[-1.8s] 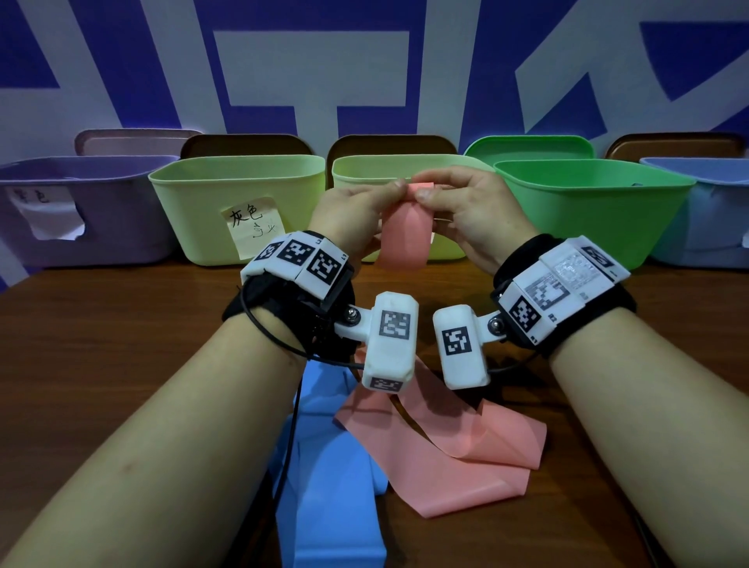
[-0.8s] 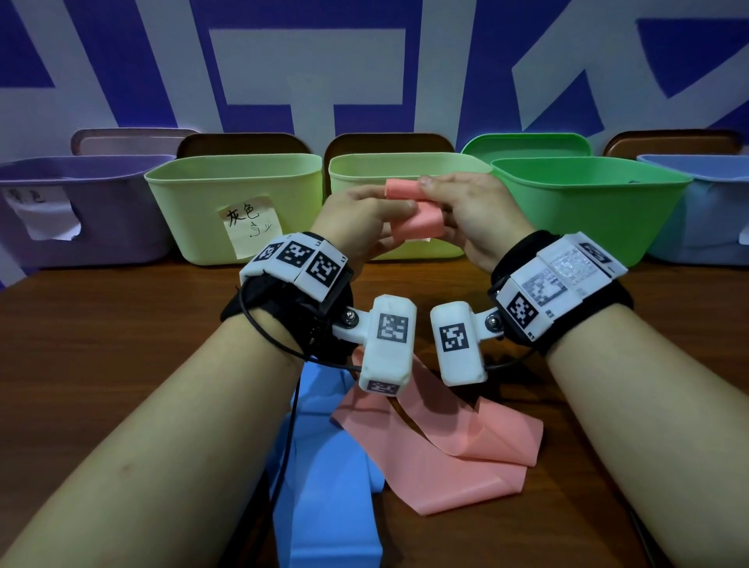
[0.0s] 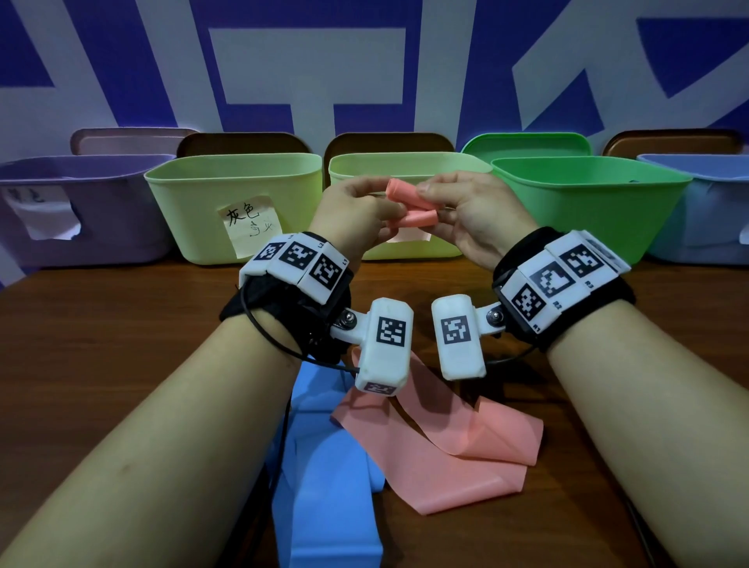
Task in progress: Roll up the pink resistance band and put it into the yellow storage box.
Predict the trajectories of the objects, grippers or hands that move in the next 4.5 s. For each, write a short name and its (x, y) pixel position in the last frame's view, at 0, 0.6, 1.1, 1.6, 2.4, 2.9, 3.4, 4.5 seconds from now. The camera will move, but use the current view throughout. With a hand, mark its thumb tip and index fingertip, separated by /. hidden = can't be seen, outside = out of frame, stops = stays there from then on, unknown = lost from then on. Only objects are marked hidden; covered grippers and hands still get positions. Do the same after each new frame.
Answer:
pink resistance band: (411, 203) (411, 194) (414, 193) (404, 191) (419, 137) outside (450, 13) outside
left hand: (400, 217)/(400, 190) (409, 209)/(402, 202) (400, 179)/(405, 195) (401, 191)/(401, 188) (407, 140)/(414, 159) outside (454, 27)/(454, 58) (392, 0)/(386, 11)
right hand: (416, 189)/(421, 186) (417, 196)/(417, 182) (411, 204)/(412, 181) (417, 192)/(414, 185) (412, 148)/(424, 122) outside outside (395, 2)/outside

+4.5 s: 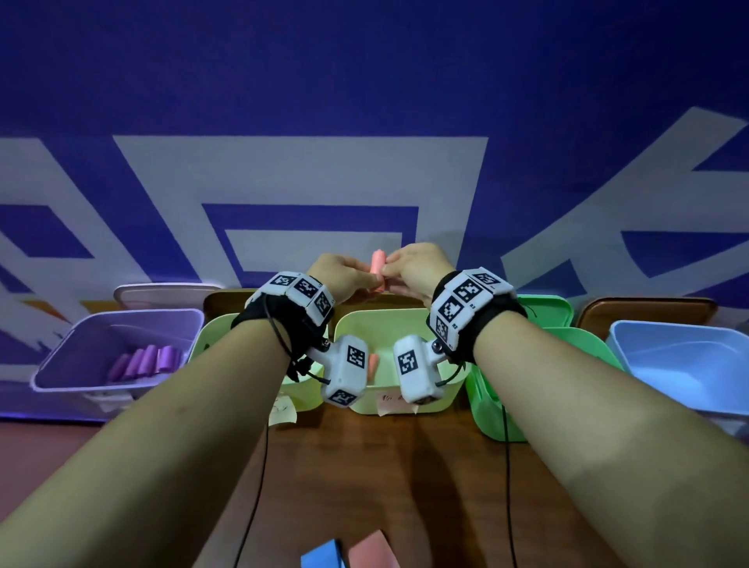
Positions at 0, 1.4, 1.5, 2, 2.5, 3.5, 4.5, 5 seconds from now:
pink resistance band: (378, 267) (383, 366) (380, 366) (375, 365) (366, 363) hidden (376, 367) (377, 366)
left hand: (383, 282)/(379, 281) (363, 307)/(362, 314) (364, 306)/(363, 312) (361, 304)/(359, 309) (359, 304)/(359, 310) (359, 335)/(355, 341) (349, 305)/(360, 311) (341, 303)/(354, 306)
right hand: (387, 274)/(385, 265) (378, 350)/(380, 359) (376, 352)/(376, 358) (372, 349)/(373, 357) (369, 352)/(367, 353) (370, 351)/(366, 357) (378, 353)/(369, 355) (378, 348)/(376, 351)

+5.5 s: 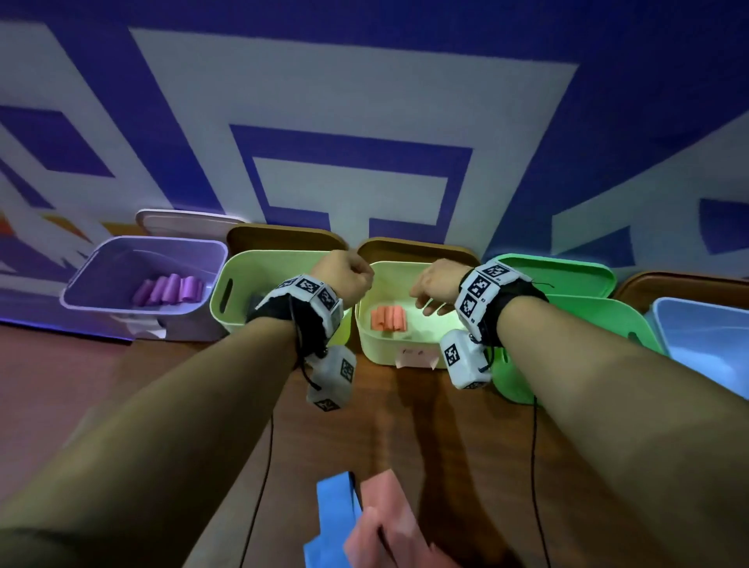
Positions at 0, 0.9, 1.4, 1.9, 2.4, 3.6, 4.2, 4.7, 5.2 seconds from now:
pink resistance band: (390, 527) (390, 527) (404, 513) (412, 510) (400, 565) (436, 483) (442, 467) (441, 473) (385, 509)
left hand: (367, 276)/(377, 282) (388, 435)/(385, 440) outside outside/(410, 537) outside (372, 553)/(364, 541) (362, 535)/(365, 546) (338, 524)/(344, 506) (365, 565)/(364, 567)
right hand: (412, 293)/(414, 300) (404, 454)/(409, 454) outside (442, 560)/(440, 541) outside (532, 535)/(536, 497) (525, 494)/(514, 497) (528, 520)/(508, 514) outside/(363, 561)

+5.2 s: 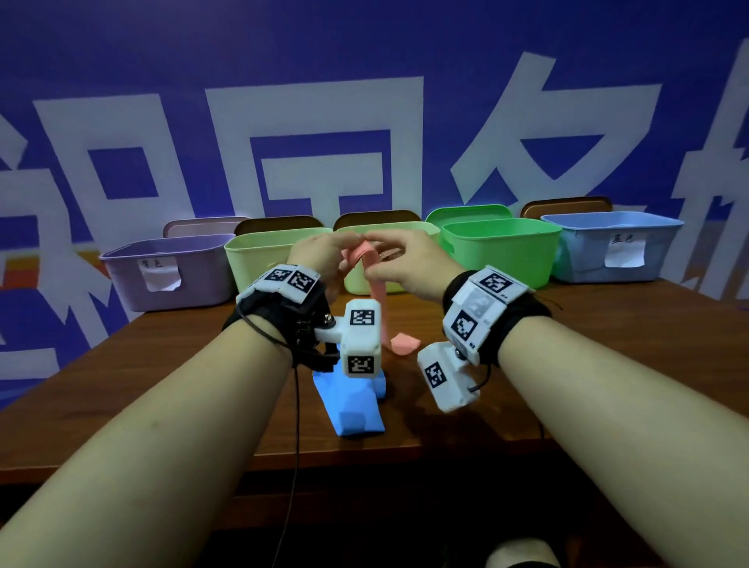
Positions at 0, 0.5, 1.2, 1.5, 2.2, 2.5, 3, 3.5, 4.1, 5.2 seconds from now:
pink resistance band: (378, 289) (410, 256) (398, 324) (398, 344) (394, 352) (394, 351) (392, 345) (389, 332) (390, 320) (390, 302)
left hand: (362, 240)/(362, 242) (372, 163)/(382, 173) (387, 199)/(390, 210) (387, 229)/(391, 238) (381, 246)/(381, 257) (380, 246)/(382, 251) (379, 249)/(382, 242) (376, 246)/(377, 241) (375, 242)/(376, 242) (377, 238)/(379, 242)
right hand: (365, 272)/(360, 237) (392, 165)/(394, 180) (394, 206)/(389, 214) (391, 228)/(389, 237) (382, 244)/(384, 257) (380, 245)/(379, 252) (383, 248)/(382, 243) (382, 234)/(380, 241) (383, 241)/(380, 234) (382, 241)/(381, 239)

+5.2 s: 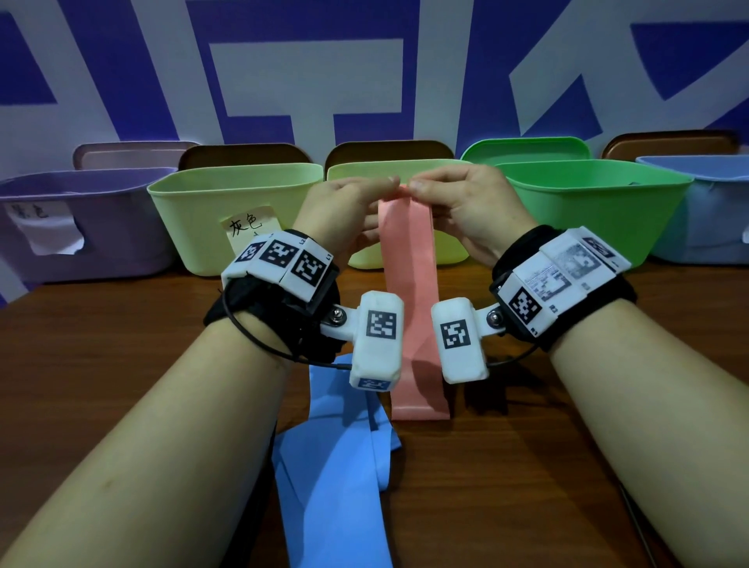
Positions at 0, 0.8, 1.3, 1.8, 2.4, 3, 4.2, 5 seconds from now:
pink resistance band: (413, 299) (394, 253) (399, 254) (399, 239) (398, 241) (403, 248) (401, 234) (404, 235)
left hand: (397, 184)/(400, 191) (388, 187)/(389, 184) (400, 202)/(405, 192) (394, 189)/(405, 183) (398, 201)/(402, 192) (397, 190)/(402, 188) (398, 198)/(408, 198) (398, 180)/(406, 200)

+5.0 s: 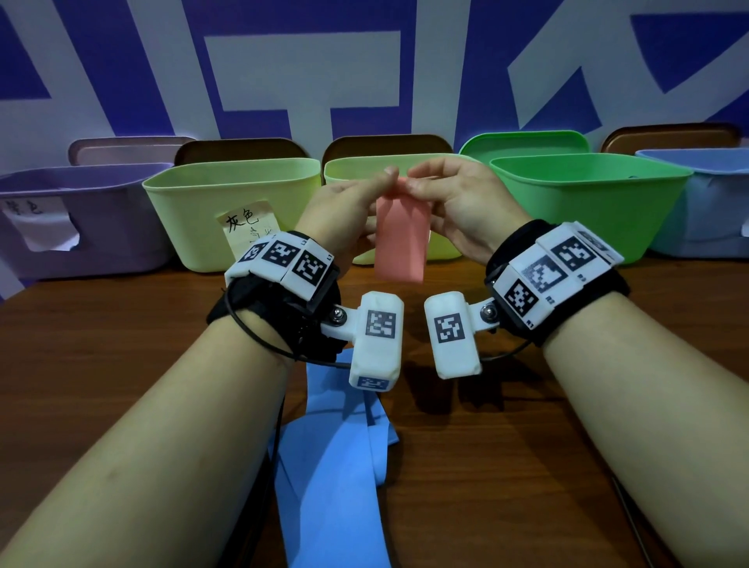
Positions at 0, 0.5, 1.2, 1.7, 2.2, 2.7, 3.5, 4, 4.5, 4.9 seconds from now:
pink resistance band: (401, 230) (403, 218) (399, 203) (401, 196) (401, 192) (400, 187) (393, 185) stops
left hand: (395, 174)/(404, 193) (394, 179)/(401, 191) (388, 193)/(390, 188) (391, 184)/(395, 193) (393, 198)/(394, 195) (386, 188)/(392, 193) (378, 175)/(386, 193) (375, 185)/(383, 192) (381, 193)/(383, 186) (377, 199)/(377, 187)
right hand: (401, 185)/(406, 175) (406, 181)/(404, 173) (402, 170)/(396, 176) (402, 191)/(399, 180) (403, 193)/(401, 184) (401, 194)/(397, 186) (406, 182)/(407, 181) (410, 192)/(412, 191) (404, 183)/(412, 190) (411, 168)/(401, 183)

